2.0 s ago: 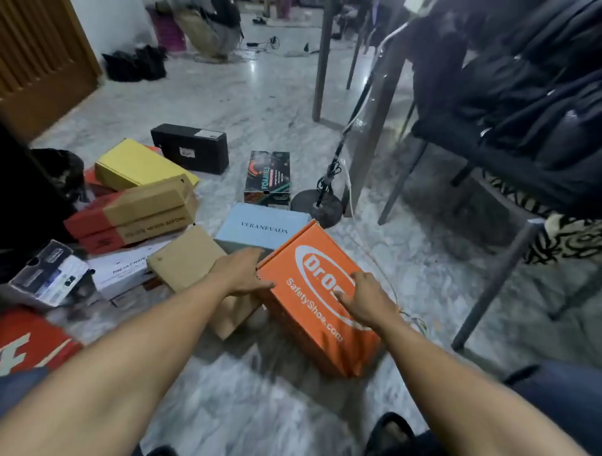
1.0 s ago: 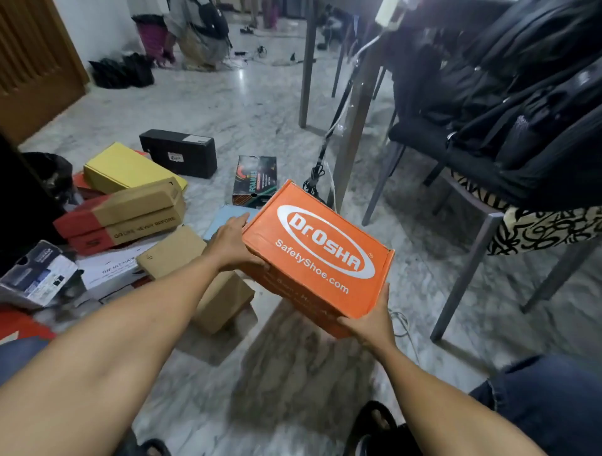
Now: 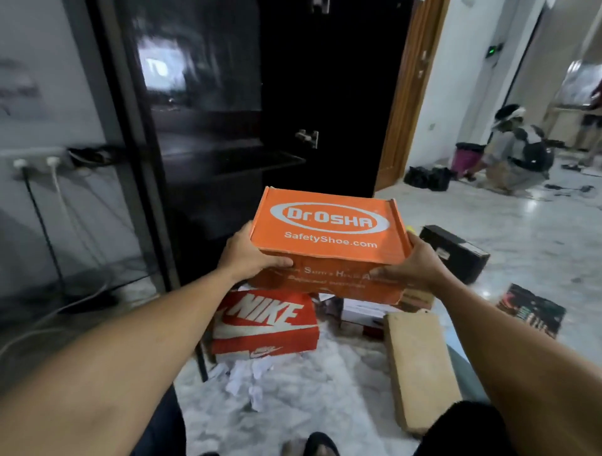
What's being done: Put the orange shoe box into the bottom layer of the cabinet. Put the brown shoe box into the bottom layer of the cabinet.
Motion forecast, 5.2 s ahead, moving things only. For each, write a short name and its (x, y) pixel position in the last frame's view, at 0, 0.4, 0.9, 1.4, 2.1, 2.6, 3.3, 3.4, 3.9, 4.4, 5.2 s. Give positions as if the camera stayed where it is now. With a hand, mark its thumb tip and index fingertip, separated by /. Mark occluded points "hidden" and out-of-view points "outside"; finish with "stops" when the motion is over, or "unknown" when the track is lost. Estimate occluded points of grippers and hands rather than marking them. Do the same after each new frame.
orange Dr.OSHA shoe box: (329, 243) (284, 233) (244, 250) (224, 242) (214, 239) (208, 237) (227, 236) stops
brown and red Skechers shoe box: (416, 299) (416, 299) (416, 299) (416, 299) (416, 299) (416, 299) (416, 299) (416, 299) (391, 267) (396, 268) (385, 255)
left hand: (296, 262)/(269, 228) (261, 261)/(233, 243) (236, 267)/(207, 269) (210, 267)/(186, 274) (207, 271)/(181, 263) (200, 266)/(168, 257) (262, 255)/(238, 238) (287, 256)/(263, 236) (369, 274)/(350, 257) (379, 268)/(359, 260) (362, 270)/(351, 255)
right hand: (371, 273)/(390, 236) (313, 260)/(324, 242) (267, 263)/(278, 252) (241, 255)/(260, 241) (230, 251)/(249, 236) (232, 247)/(238, 235) (295, 257)/(308, 238) (316, 266)/(330, 247) (406, 290)/(434, 280) (409, 278)/(435, 275) (397, 280)/(436, 278)

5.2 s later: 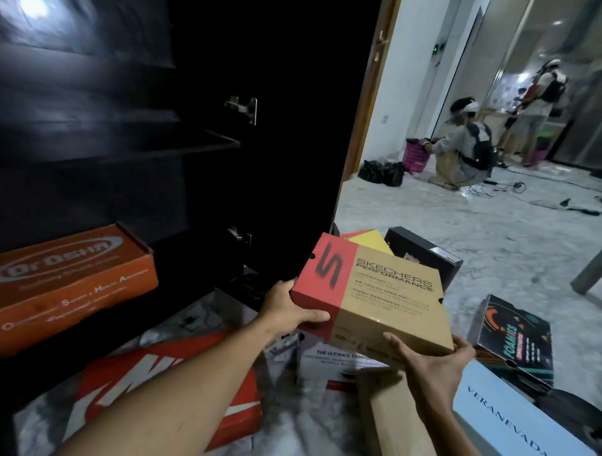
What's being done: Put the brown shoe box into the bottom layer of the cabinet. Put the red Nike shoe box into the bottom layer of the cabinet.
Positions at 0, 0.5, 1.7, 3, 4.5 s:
brown and red Skechers shoe box: (372, 299) (285, 264) (54, 242) (30, 252) (30, 252)
red Nike shoe box: (160, 390) (160, 390) (160, 390) (119, 378) (61, 222)
left hand: (332, 321)/(312, 290) (255, 299)/(214, 259) (52, 272)/outside (132, 359)/(63, 357) (102, 263)/(38, 245)
right hand: (388, 334)/(444, 327) (315, 304)/(372, 263) (115, 258)/(142, 232) (199, 358)/(229, 313) (204, 236)/(216, 201)

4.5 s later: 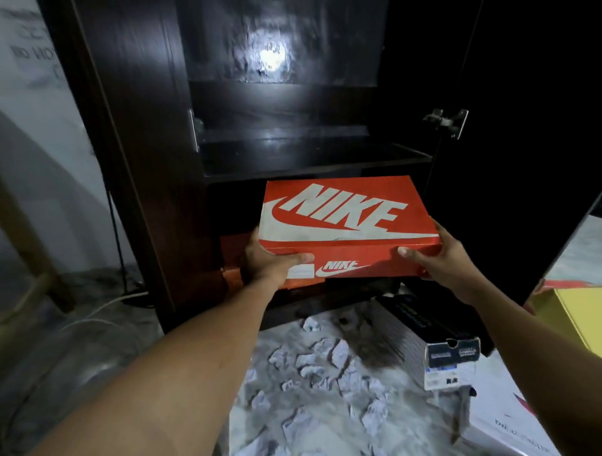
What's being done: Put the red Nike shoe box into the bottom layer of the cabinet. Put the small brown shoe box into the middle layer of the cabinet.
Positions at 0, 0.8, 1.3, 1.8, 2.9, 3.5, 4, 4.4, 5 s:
red Nike shoe box: (346, 226) (290, 205) (274, 201) (270, 198) (235, 198) stops
left hand: (313, 255)/(276, 231) (267, 224)/(232, 223) (266, 230)/(234, 214) (258, 228)/(227, 216) (495, 260)/(430, 204) outside outside outside outside
right hand: (399, 250)/(414, 218) (327, 216)/(349, 213) (294, 222)/(314, 200) (293, 226)/(295, 208) outside outside outside outside outside

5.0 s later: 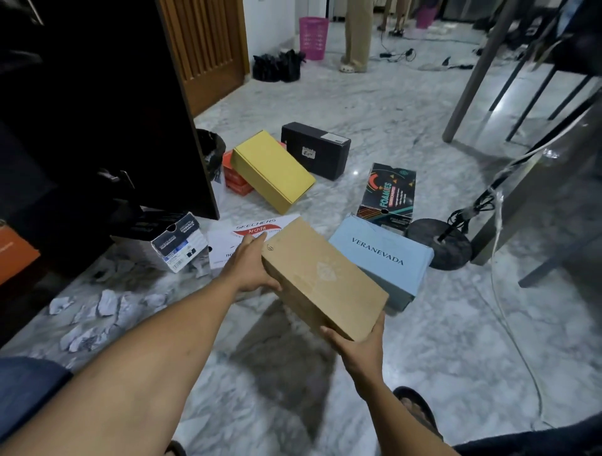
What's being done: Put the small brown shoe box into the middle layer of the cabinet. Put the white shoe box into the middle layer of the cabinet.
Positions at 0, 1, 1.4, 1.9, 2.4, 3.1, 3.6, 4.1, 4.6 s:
small plain brown shoe box: (325, 279) outside outside outside outside outside stops
white and red Skechers shoe box: (243, 237) (243, 237) (243, 237) (243, 237) (243, 237) (243, 237) (256, 240) (261, 244) (274, 212)
left hand: (285, 290)/(264, 231) outside outside outside outside (79, 139)/(53, 120) (235, 263)/(216, 249) (244, 273)/(225, 260) (246, 235)/(219, 213)
right hand: (320, 328)/(370, 300) outside/(48, 7) outside outside outside (154, 121)/(156, 91) (284, 238)/(300, 212) (284, 256)/(300, 232) (297, 227)/(317, 201)

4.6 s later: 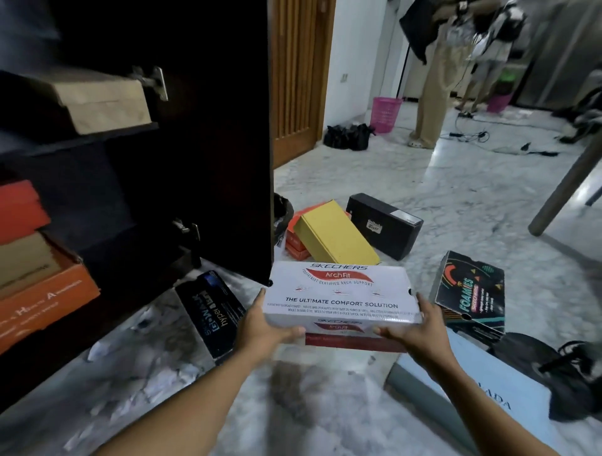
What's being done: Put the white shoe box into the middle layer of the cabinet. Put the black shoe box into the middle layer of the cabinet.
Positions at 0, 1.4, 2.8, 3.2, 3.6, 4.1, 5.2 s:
white and red Skechers shoe box: (340, 304) (2, 10) (25, 33) (5, 0) stops
black Skechers GoWalk shoe box: (212, 315) (212, 315) (212, 315) (212, 315) (220, 317) (229, 324) (190, 225)
left hand: (307, 332)/(279, 293) (32, 43)/outside (85, 78)/(52, 64) (130, 162)/(108, 147) (186, 302)/(174, 265) (193, 319)/(182, 280) (134, 240)/(117, 196)
right hand: (370, 335)/(396, 303) (95, 61)/(151, 27) (112, 94)/(112, 67) (167, 153)/(181, 135) (214, 318)/(242, 300) (202, 353)/(244, 328) (198, 236)/(254, 192)

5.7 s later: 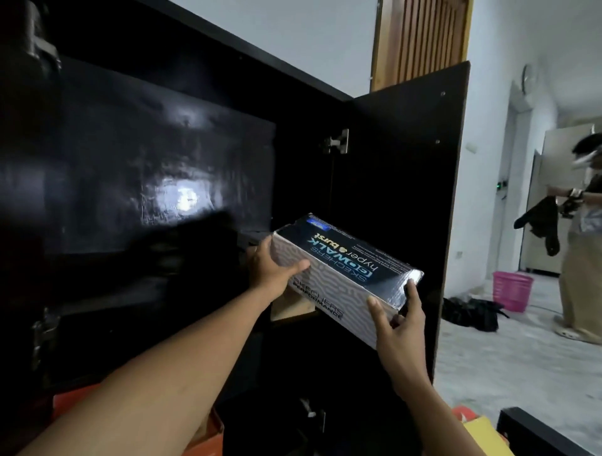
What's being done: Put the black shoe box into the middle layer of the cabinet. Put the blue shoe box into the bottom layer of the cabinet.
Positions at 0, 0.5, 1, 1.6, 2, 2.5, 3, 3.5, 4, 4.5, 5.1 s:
black Skechers GoWalk shoe box: (343, 277) (311, 232) (290, 227) (287, 227) (287, 228) (290, 225) (290, 225) hidden hidden hidden hidden
left hand: (310, 264)/(275, 239) (313, 230)/(297, 229) (296, 240)/(282, 234) (291, 235)/(279, 232) (296, 236)/(283, 236) (334, 267)/(310, 251) outside/(428, 379) outside outside outside outside
right hand: (370, 298)/(408, 274) (334, 245)/(339, 230) (302, 251)/(305, 236) (299, 244)/(297, 239) (311, 247)/(316, 236) (377, 275)/(388, 261) outside unknown

